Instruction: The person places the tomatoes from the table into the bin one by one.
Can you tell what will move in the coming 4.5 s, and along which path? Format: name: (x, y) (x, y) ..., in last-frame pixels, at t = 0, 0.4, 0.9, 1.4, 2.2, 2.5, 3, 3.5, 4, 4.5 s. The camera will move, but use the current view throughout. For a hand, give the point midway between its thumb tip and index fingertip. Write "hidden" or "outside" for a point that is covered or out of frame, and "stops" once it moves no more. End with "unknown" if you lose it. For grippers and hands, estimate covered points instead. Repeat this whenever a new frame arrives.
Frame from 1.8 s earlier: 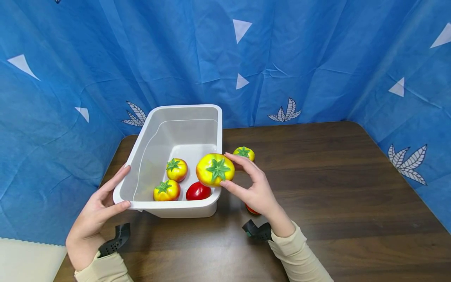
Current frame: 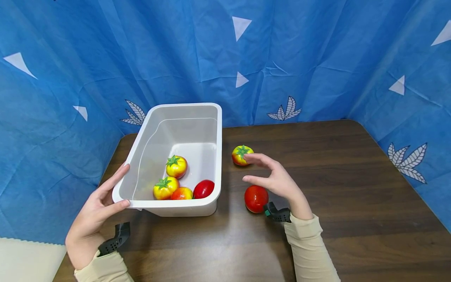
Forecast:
red tomato with yellow top: (256, 199) (256, 199) (256, 199) (256, 199) (254, 197) (255, 197) (258, 192) (258, 188) (255, 188) (244, 176)
right hand: (245, 168) (243, 172) (244, 182) (243, 192) (243, 195) (243, 194) (247, 189) (246, 185) (243, 183) (229, 170)

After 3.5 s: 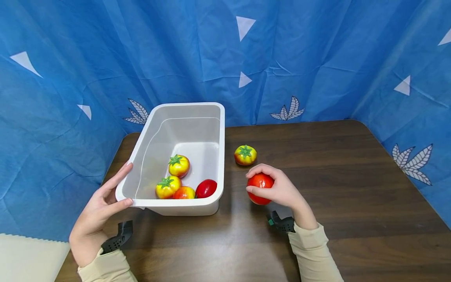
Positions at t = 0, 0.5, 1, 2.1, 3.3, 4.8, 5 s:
red tomato with yellow top: (261, 189) (259, 188) (247, 176) (201, 170) (200, 191) stops
right hand: (249, 185) (245, 183) (232, 170) (183, 164) (220, 150) (248, 146) (248, 147)

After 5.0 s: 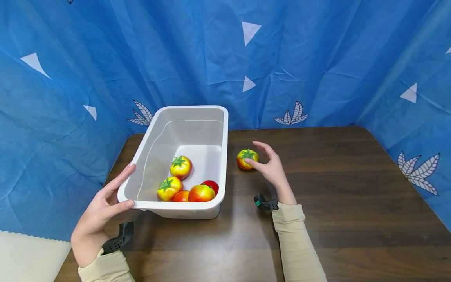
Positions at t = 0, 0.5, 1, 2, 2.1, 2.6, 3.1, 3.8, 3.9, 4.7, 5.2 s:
yellow-red tomato with green stem: (247, 160) (247, 160) (247, 159) (249, 158) (249, 158) (249, 153) (251, 148) (252, 148) (251, 149) (227, 157) (218, 161)
right hand: (251, 151) (251, 155) (249, 157) (251, 157) (251, 156) (253, 152) (256, 148) (257, 147) (256, 148) (231, 157) (221, 162)

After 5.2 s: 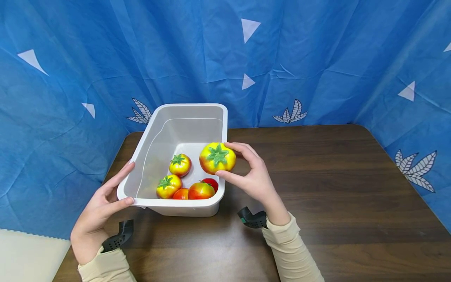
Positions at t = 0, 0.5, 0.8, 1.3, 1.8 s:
yellow-red tomato with green stem: (218, 158) (195, 169) stops
right hand: (221, 159) (209, 167) stops

